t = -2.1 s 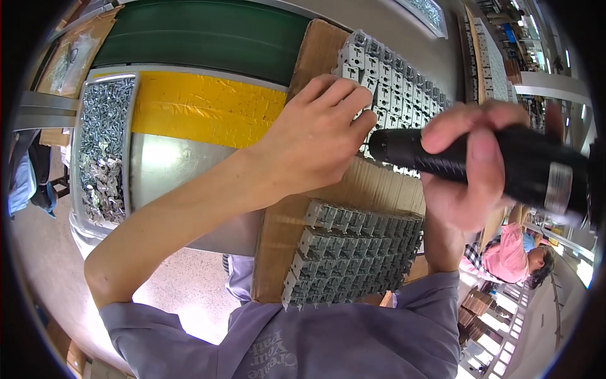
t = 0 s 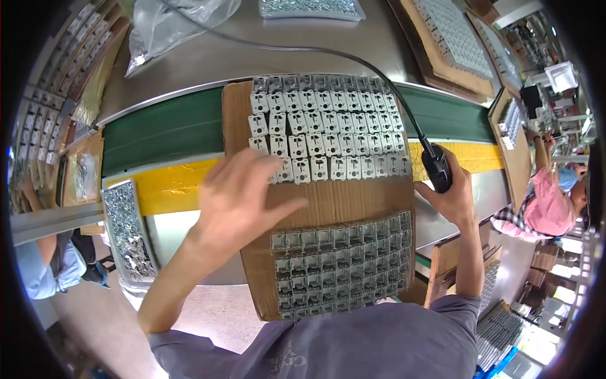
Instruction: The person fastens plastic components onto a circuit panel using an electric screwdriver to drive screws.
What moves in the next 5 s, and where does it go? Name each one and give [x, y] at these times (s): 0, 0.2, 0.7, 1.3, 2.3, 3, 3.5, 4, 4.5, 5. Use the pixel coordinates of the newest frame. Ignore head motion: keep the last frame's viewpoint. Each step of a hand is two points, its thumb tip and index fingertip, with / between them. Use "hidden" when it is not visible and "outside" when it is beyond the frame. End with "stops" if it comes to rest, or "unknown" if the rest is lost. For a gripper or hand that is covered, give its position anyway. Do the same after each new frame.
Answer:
black electric screwdriver: [437, 169] [398, 162] [412, 173] [413, 139] [457, 158] [493, 179] [489, 175] [467, 124] [485, 162] [455, 122]
row of white and grey plastic components: [339, 169] [334, 172] [336, 205] [349, 219] stops
row of white and grey plastic components: [333, 145] [333, 145] [333, 145] [329, 146] [332, 171] [317, 174] [319, 171] [309, 173] [315, 169] [303, 171]
left hand: [298, 200]/[276, 166] [287, 192]/[267, 168] [288, 201]/[278, 207] [279, 171]/[252, 141] [267, 196]/[249, 164] [387, 173]/[397, 160] [387, 177]/[398, 160] [379, 174]/[384, 159] [375, 178]/[384, 158] [365, 175]/[372, 158]
right hand: [416, 183]/[432, 146] [394, 177]/[399, 141] [399, 191]/[405, 164] [395, 158]/[411, 118] [431, 171]/[446, 123] [462, 141]/[480, 119] [472, 162]/[485, 137] [440, 111]/[462, 67] [485, 143]/[504, 101] [433, 111]/[453, 64]

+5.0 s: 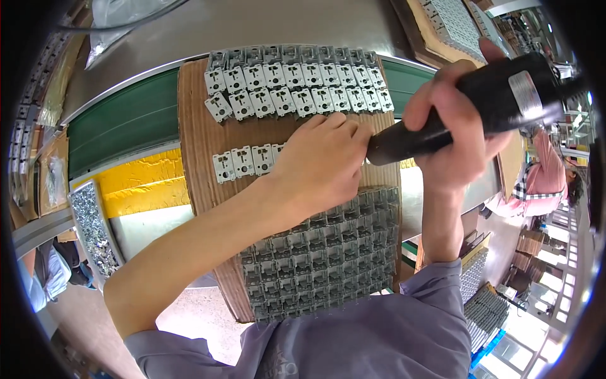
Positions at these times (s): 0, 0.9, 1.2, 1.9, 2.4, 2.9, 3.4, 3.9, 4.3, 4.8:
black electric screwdriver: [469, 109] [491, 173] [483, 174] [477, 147] [475, 156] [473, 151] [473, 153] [469, 151] [471, 150] [472, 158]
row of white and grey plastic components: [278, 155] [277, 152] [286, 154] [284, 154] [283, 153] [283, 152] [282, 152] [281, 152] [283, 151] [290, 150]
right hand: [442, 92]/[469, 39] [507, 159]/[542, 97] [481, 155]/[546, 105] [550, 203]/[513, 57] [548, 223]/[517, 67] [552, 212]/[513, 64] [552, 206]/[519, 64] [551, 201]/[518, 61] [553, 214]/[522, 67] [553, 218]/[523, 69]

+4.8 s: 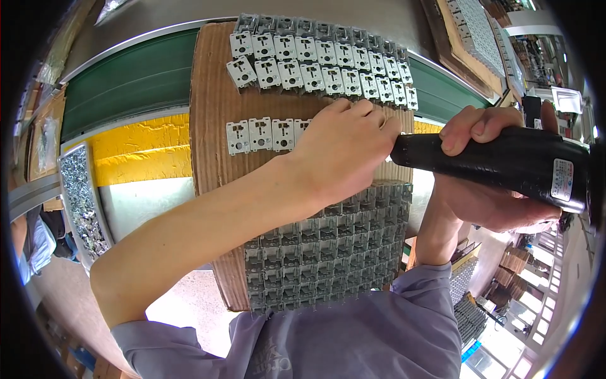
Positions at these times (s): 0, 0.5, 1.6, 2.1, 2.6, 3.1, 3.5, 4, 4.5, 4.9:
black electric screwdriver: [494, 161] [496, 146] [483, 111] [496, 160] [486, 158] [483, 121] [450, 242] [483, 126] [453, 242] [473, 183]
row of white and grey plastic components: [299, 132] [299, 131] [277, 130] [368, 144] [365, 143] [265, 131] [373, 137] [268, 129] [373, 137] [247, 133]
left hand: [364, 151]/[379, 130] [367, 148]/[381, 126] [350, 145]/[362, 126] [341, 148]/[355, 130] [340, 147]/[351, 128] [337, 146]/[350, 120] [341, 149]/[357, 127] [336, 147]/[351, 123] [336, 149]/[351, 129] [322, 148]/[338, 125]
right hand: [560, 228]/[551, 88] [561, 185]/[526, 65] [475, 97]/[504, 61] [487, 141]/[530, 102] [490, 134]/[528, 81] [442, 83]/[489, 24] [434, 201]/[463, 165] [442, 87]/[495, 26] [421, 194]/[455, 172] [426, 147]/[454, 103]

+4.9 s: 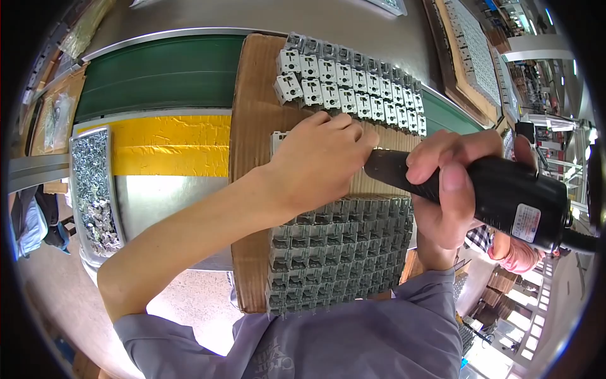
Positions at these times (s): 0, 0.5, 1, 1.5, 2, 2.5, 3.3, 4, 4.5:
black electric screwdriver: [473, 188] [467, 190] [466, 137] [488, 166] [468, 156] [480, 154] [462, 166] [460, 171] [457, 162]
row of white and grey plastic components: [279, 141] [280, 139] [279, 141] [358, 157] [353, 156] [349, 154] hidden hidden [348, 158]
left hand: [346, 162]/[361, 144] [346, 162]/[362, 141] [343, 164]/[356, 142] [332, 164]/[345, 147] [329, 157]/[342, 143] [329, 159]/[342, 143] [330, 159]/[343, 139] stops
right hand: [443, 162]/[463, 133] [435, 158]/[481, 107] [445, 106]/[485, 61] [472, 148]/[524, 99] [402, 135]/[482, 87] [445, 137]/[506, 86] [435, 137]/[501, 76] [441, 124]/[491, 66] [419, 139]/[444, 111]

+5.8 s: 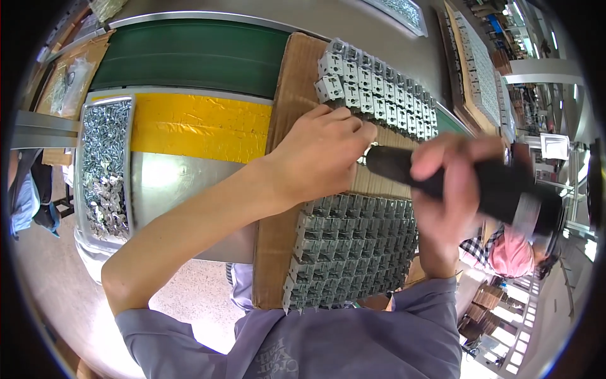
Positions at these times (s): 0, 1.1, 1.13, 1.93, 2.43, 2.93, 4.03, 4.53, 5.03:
black electric screwdriver: [469, 185] [458, 214] [457, 226] [461, 134] [448, 207] [456, 162] [470, 113] [424, 169] [417, 163]
row of white and grey plastic components: [365, 153] [367, 151] [371, 151] [355, 156] [354, 146] hidden [353, 149] [369, 155] [363, 170]
left hand: [346, 155]/[365, 137] [345, 159]/[362, 138] [345, 160]/[362, 140] [334, 152]/[354, 132] [329, 152]/[348, 131] [312, 151]/[332, 131] [312, 154]/[325, 139] [317, 169]/[311, 134] [320, 150]/[301, 140]
right hand: [445, 159]/[493, 114] [438, 181]/[479, 136] [426, 205]/[467, 159] [444, 93]/[466, 49] [415, 166]/[431, 138] [480, 127]/[511, 63] [469, 77]/[493, 39] [411, 184]/[424, 152] [410, 180]/[418, 156]

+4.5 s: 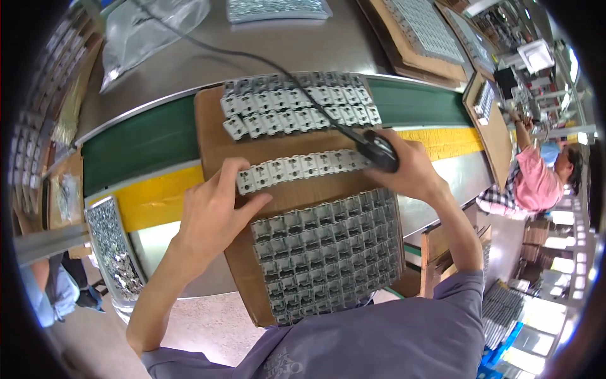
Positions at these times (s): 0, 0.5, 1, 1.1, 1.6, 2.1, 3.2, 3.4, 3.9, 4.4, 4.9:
black electric screwdriver: [379, 152] [370, 149] [446, 66] [422, 66] [415, 67] [404, 70] [393, 83] [389, 82] [389, 85] [388, 87] [406, 103]
row of white and grey plastic components: [305, 167] [305, 183] [322, 191] stops
left hand: [262, 198]/[242, 173] [254, 184]/[239, 180] [416, 256]/[419, 249] [430, 224]/[431, 218] [430, 212]/[430, 206] [417, 225]/[414, 217] [425, 213]/[413, 218] [425, 217]/[413, 222] [422, 218]/[413, 223] [415, 231]/[406, 233] [246, 156]/[217, 123]
right hand: [370, 172]/[372, 134] [367, 169]/[370, 140] [494, 44]/[475, 39] [471, 34]/[451, 33] [459, 32]/[432, 35] [453, 32]/[430, 37] [444, 39]/[419, 37] [439, 37]/[414, 36] unknown

